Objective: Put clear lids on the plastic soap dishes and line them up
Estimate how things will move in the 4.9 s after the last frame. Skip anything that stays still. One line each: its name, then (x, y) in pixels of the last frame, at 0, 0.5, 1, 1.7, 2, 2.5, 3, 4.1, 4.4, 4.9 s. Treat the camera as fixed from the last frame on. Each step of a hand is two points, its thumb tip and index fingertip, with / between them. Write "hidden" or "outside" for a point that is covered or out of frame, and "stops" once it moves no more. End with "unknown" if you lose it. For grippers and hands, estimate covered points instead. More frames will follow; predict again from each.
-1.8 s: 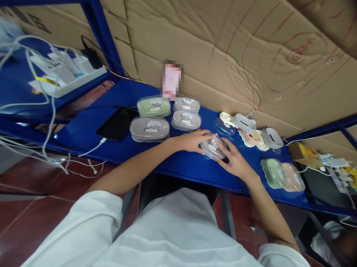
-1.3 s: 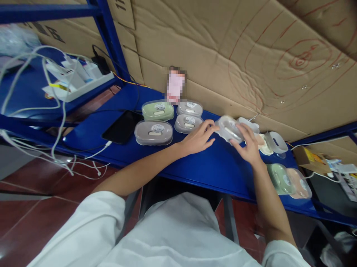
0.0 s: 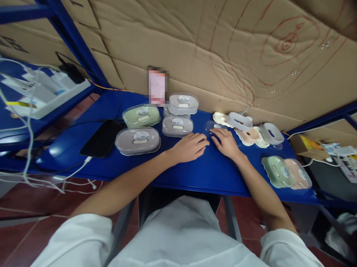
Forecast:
clear lid with sticker: (213, 128) (207, 141) (207, 132) (207, 122) (207, 122) (207, 122) (223, 130) (208, 133) (211, 124) (211, 117)
cream soap dish base: (221, 119) (219, 124) (226, 143) (209, 148) (207, 151) hidden hidden hidden hidden hidden
grey slotted soap dish tray: (240, 121) (240, 121) (240, 121) (218, 138) (211, 141) (209, 144) (210, 144) (208, 138) (211, 127) (211, 120)
peach slotted soap dish tray: (248, 135) (248, 135) (248, 135) (248, 135) (248, 135) (248, 135) (248, 135) (248, 135) (248, 135) (240, 132)
cream soap dish base: (245, 142) (245, 142) (245, 142) (245, 142) (245, 142) (245, 142) (245, 142) (245, 142) (245, 142) (237, 137)
left hand: (205, 147)/(208, 145) (203, 150)/(203, 145) (207, 146)/(210, 140) (201, 152)/(209, 141) (201, 152)/(202, 146) (199, 152)/(198, 149) (200, 150)/(200, 148) (201, 144)/(205, 135) (203, 145)/(204, 141) (204, 147)/(209, 142)
right hand: (214, 136)/(210, 129) (221, 135)/(219, 130) (223, 152)/(222, 151) (217, 147)/(213, 142) (210, 151)/(204, 147) (215, 136)/(207, 129) (220, 137)/(219, 127) (209, 145)/(207, 132) (216, 137)/(213, 126) (240, 136)/(239, 133)

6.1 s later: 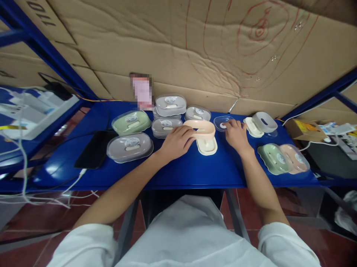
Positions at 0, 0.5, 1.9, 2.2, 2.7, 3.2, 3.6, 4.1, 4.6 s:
peach slotted soap dish tray: (200, 129) (202, 130) (201, 141) (202, 140) (198, 138) (198, 138) (206, 112) (201, 109) (201, 109)
clear lid with sticker: (224, 124) (226, 123) (219, 125) (219, 128) (198, 135) (198, 135) (206, 109) (202, 107) (202, 107)
cream soap dish base: (253, 128) (253, 128) (253, 128) (253, 128) (253, 128) (253, 128) (253, 128) (252, 128) (224, 135)
left hand: (194, 138)/(195, 134) (194, 140)/(196, 136) (195, 147)/(201, 131) (195, 148)/(201, 130) (194, 146)/(197, 134) (194, 144)/(196, 135) (194, 140)/(196, 133) (197, 145)/(198, 142) (199, 151)/(203, 147)
right hand: (224, 130)/(222, 128) (217, 136)/(210, 135) (231, 121)/(230, 124) (229, 125)/(226, 126) (203, 149)/(198, 131) (204, 146)/(197, 132) (209, 121)/(208, 108) (234, 125)/(242, 120) (242, 127)/(250, 122)

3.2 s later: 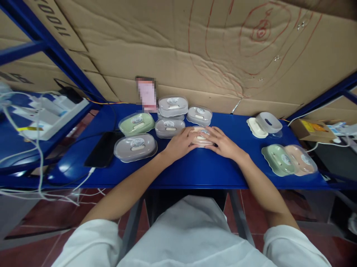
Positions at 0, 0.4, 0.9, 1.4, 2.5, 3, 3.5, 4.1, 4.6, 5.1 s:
peach slotted soap dish tray: (201, 138) (209, 112) (204, 110) stops
clear lid with sticker: (201, 135) (209, 110) (205, 108) stops
cream soap dish base: (256, 128) (256, 128) (256, 128) (227, 136) (218, 145) (210, 145) (210, 148) hidden hidden hidden
grey slotted soap dish tray: (269, 122) (269, 122) (269, 122) (265, 121) (232, 110) (233, 116) (210, 139) (202, 136) (205, 136) (204, 139)
clear lid with sticker: (276, 133) (276, 133) (276, 133) (276, 133) (276, 133) (276, 133) (276, 133) (276, 133) (276, 133) (220, 128)
left hand: (197, 144)/(199, 135) (197, 140)/(199, 134) (200, 145)/(201, 142) (202, 151)/(206, 147) (202, 155)/(211, 147) (201, 155)/(202, 151) (199, 150)/(206, 141) (195, 144)/(199, 141) (197, 144)/(199, 143) (196, 145)/(196, 144)
right hand: (207, 147)/(200, 133) (212, 121)/(211, 109) (238, 125)/(245, 121) (246, 127)/(254, 122) (224, 123)/(220, 119) (239, 114)/(239, 110) (214, 130)/(208, 126) (210, 144)/(202, 135) (250, 120)/(268, 116) (227, 133)/(226, 124)

